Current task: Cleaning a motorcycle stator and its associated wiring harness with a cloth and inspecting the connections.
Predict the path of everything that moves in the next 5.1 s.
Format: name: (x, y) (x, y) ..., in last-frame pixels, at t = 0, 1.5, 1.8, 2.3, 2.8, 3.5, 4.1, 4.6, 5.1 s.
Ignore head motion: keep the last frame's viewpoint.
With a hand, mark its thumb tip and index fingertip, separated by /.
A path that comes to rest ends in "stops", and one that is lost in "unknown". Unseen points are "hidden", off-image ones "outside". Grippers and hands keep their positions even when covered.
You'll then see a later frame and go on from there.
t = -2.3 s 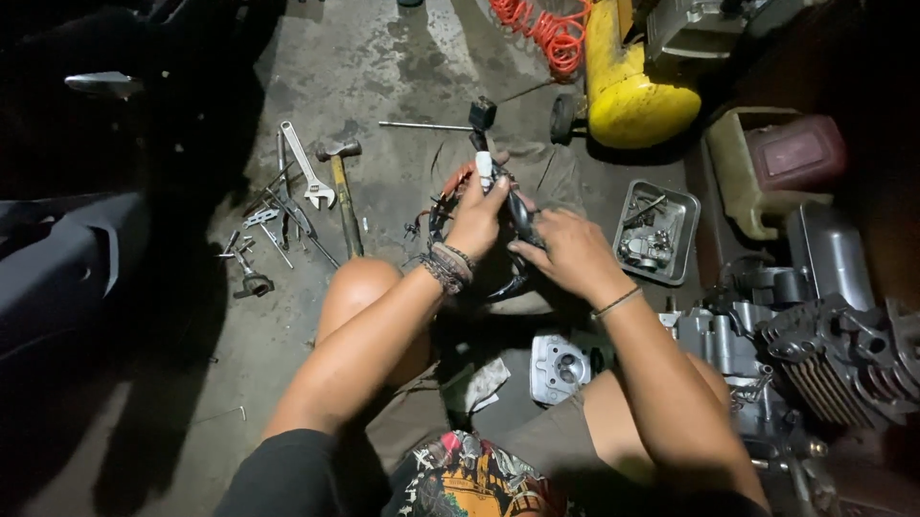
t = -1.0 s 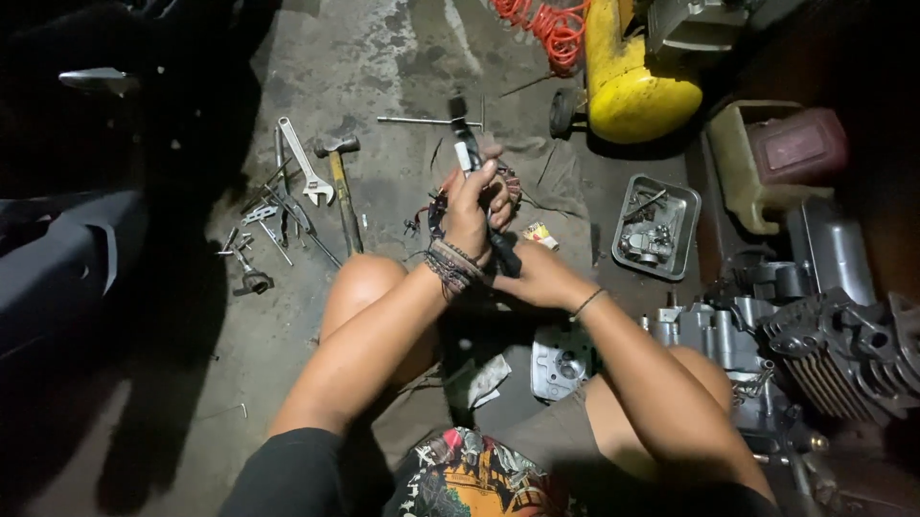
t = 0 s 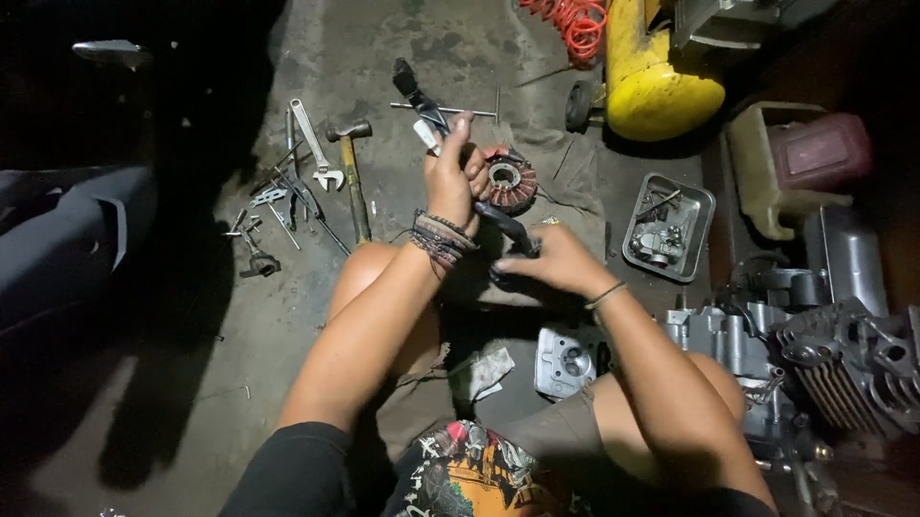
black stator wiring harness with connectors: (500, 221) (512, 235) (551, 246) (550, 243) (536, 239) (517, 208) (523, 218) (520, 214) (524, 223)
small dirty grey rag: (517, 258) (578, 214) (573, 190) (586, 184) (588, 179) (570, 166) (575, 172) (564, 174) (566, 176)
left hand: (462, 121)/(473, 116) (498, 145)/(511, 142) (568, 204)/(575, 188) (573, 225)/(582, 226) (563, 213)/(572, 201) (536, 176)/(545, 162) (545, 187)/(556, 160) (543, 188)/(557, 157) (549, 197)/(560, 180)
right hand: (498, 273)/(511, 268) (578, 197)/(575, 210) (574, 194)/(561, 179) (593, 191)/(573, 177) (594, 200)/(571, 177) (583, 207)/(569, 175) (584, 205)/(576, 165) (570, 202)/(565, 169) (572, 203)/(556, 167)

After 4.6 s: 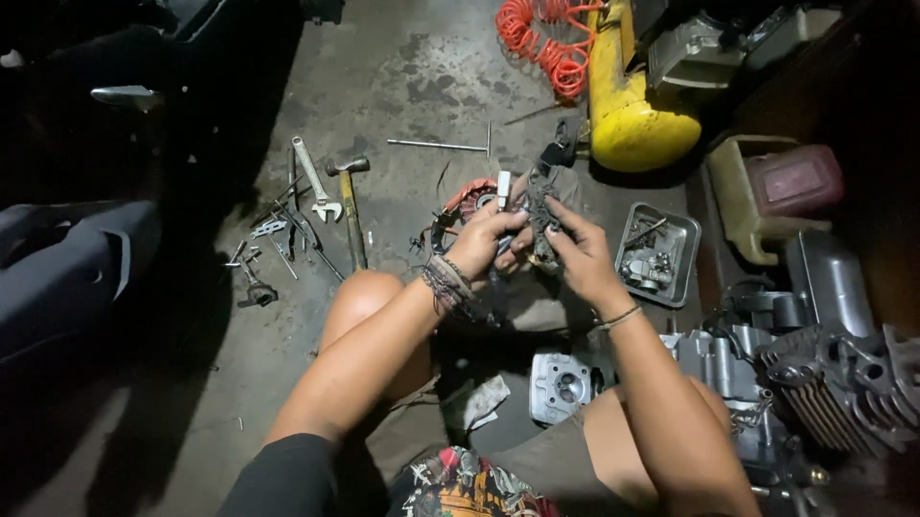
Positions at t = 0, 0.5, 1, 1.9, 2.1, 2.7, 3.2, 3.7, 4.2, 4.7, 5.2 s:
black stator wiring harness with connectors: (506, 241) (510, 250) (514, 251) (498, 246) (512, 254) (513, 263) (533, 268) (545, 270) (547, 283) (531, 273) (543, 283)
small dirty grey rag: (546, 204) (547, 206) (562, 199) (550, 230) (555, 203) (552, 220) (563, 221) (571, 203) (561, 223) (568, 221) (609, 200)
left hand: (526, 217)/(538, 188) (532, 225)/(542, 210) (533, 222)/(543, 199) (516, 208)/(524, 182) (530, 223)/(541, 192) (533, 230)/(544, 205) (546, 253)/(561, 229) (562, 250)/(562, 215) (565, 265)/(567, 218) (543, 237)/(550, 212) (556, 255)/(568, 225)
right hand: (553, 230)/(547, 199) (553, 231)/(538, 197) (568, 229)/(556, 203) (571, 237)/(548, 212) (562, 230)/(548, 186) (552, 236)/(531, 207) (556, 230)/(541, 218) (565, 219)/(555, 199) (568, 216)/(560, 198) (576, 212)/(584, 190) (610, 201)/(620, 169)

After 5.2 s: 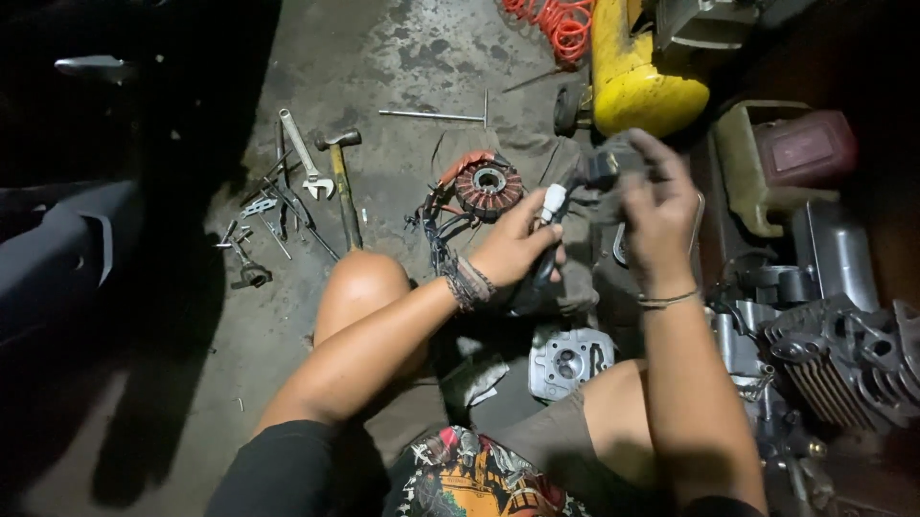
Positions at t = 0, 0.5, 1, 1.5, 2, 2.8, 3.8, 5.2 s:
black stator wiring harness with connectors: (545, 261) (540, 275) (535, 289) (538, 292) (539, 289) (539, 281) (539, 270) (544, 265)
small dirty grey rag: (615, 172) (595, 192) (610, 184) (563, 207) (565, 203) (558, 199) (652, 162) (555, 200)
left hand: (558, 232)/(571, 200) (566, 215)/(568, 245) (571, 231)/(570, 232) (552, 237)/(548, 206) (544, 228)/(539, 220) (541, 219)/(534, 212) (548, 211)/(555, 221) (538, 216)/(545, 206)
right hand: (617, 174)/(628, 138) (563, 192)/(576, 176) (602, 175)/(602, 162) (546, 212)/(542, 188) (551, 193)/(547, 186) (548, 186)/(541, 181) (669, 161)/(686, 132) (554, 208)/(552, 193)

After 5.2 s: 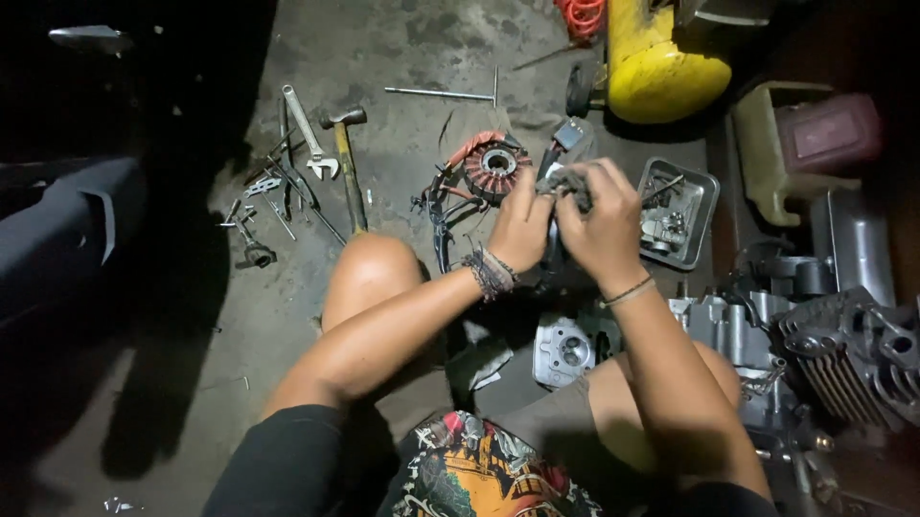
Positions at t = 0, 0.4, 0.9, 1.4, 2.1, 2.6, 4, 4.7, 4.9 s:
black stator wiring harness with connectors: (552, 251) (556, 253) (547, 243) (551, 258) (554, 242) (561, 236) (567, 238) (566, 230) (563, 231)
small dirty grey rag: (566, 184) (588, 177) (576, 182) (578, 181) (607, 183) (587, 185) (588, 171) (605, 194) (609, 193)
left hand: (547, 200)/(555, 189) (557, 206)/(559, 199) (549, 182)/(548, 167) (559, 203)/(558, 193) (544, 180)/(557, 183) (551, 186)/(559, 144) (556, 190)/(570, 170) (538, 173)/(553, 167) (538, 162)/(554, 172)
right hand: (565, 192)/(564, 176) (581, 176)/(577, 162) (571, 178)/(571, 169) (578, 175)/(573, 165) (609, 173)/(610, 165) (565, 180)/(569, 172) (585, 164)/(581, 145) (583, 198)/(578, 187) (613, 177)/(607, 165)

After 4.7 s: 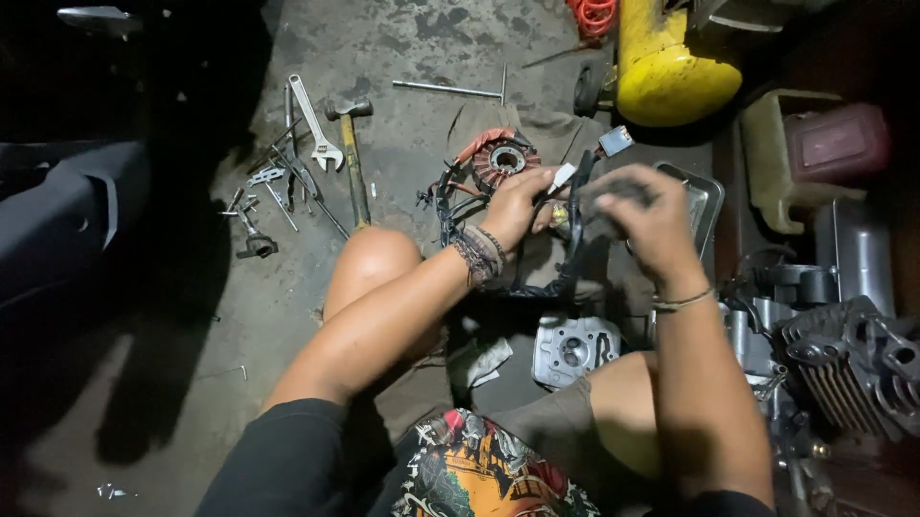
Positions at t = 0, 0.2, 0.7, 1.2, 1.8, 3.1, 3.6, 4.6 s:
black stator wiring harness with connectors: (575, 230) (573, 231) (555, 233) (569, 236) (564, 229) (569, 239) (572, 229) (557, 233)
small dirty grey rag: (618, 195) (622, 194) (581, 205) (586, 177) (583, 176) (581, 194) (586, 193) (572, 204)
left hand: (549, 171)/(565, 166) (551, 160)/(566, 171) (556, 154)/(559, 167) (566, 184)/(570, 173) (550, 180)/(556, 164) (551, 171)/(552, 150) (554, 174)/(552, 151) (572, 171)/(564, 162)
right hand: (596, 198)/(591, 186) (627, 178)/(620, 166) (566, 228)/(571, 212) (592, 195)/(576, 168) (582, 198)/(571, 177) (585, 205)/(582, 189) (596, 200)/(584, 186) (559, 197)/(567, 193)

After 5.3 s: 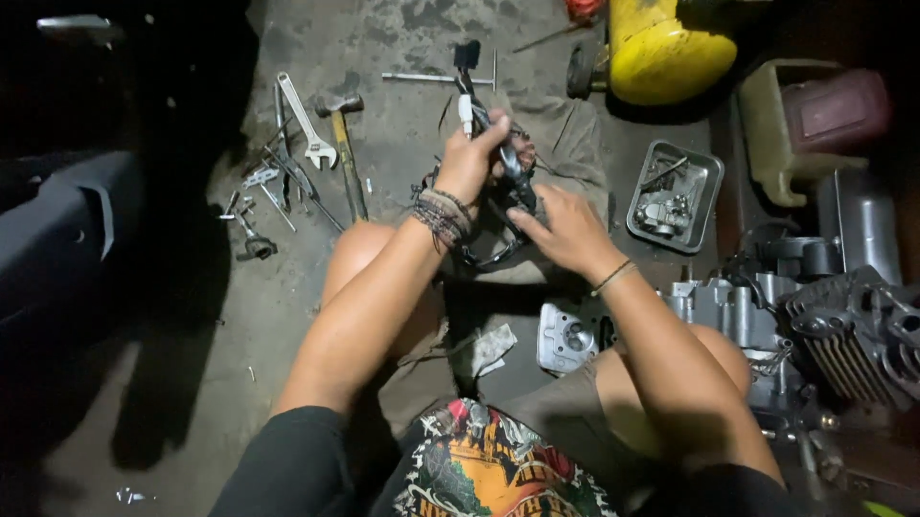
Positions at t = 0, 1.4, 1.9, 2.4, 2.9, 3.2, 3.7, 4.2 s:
black stator wiring harness with connectors: (519, 187) (535, 178) (547, 178) (559, 202) (592, 216) (559, 239) (550, 241) (543, 237)
small dirty grey rag: (529, 215) (505, 247) (512, 260) (658, 144) (636, 130) (674, 123) (656, 141) (664, 134)
left hand: (514, 119)/(508, 118) (521, 132)/(505, 105) (544, 145)/(528, 108) (588, 196)/(577, 153) (588, 232)/(601, 161) (474, 145)/(469, 103) (485, 222)/(474, 220) (498, 258)/(488, 253)
right hand: (508, 213)/(530, 213) (509, 258)/(520, 254) (509, 265)/(506, 260) (673, 145)/(678, 129) (614, 141)/(641, 122) (666, 130)/(711, 137) (645, 132)/(649, 151) (663, 135)/(667, 135)

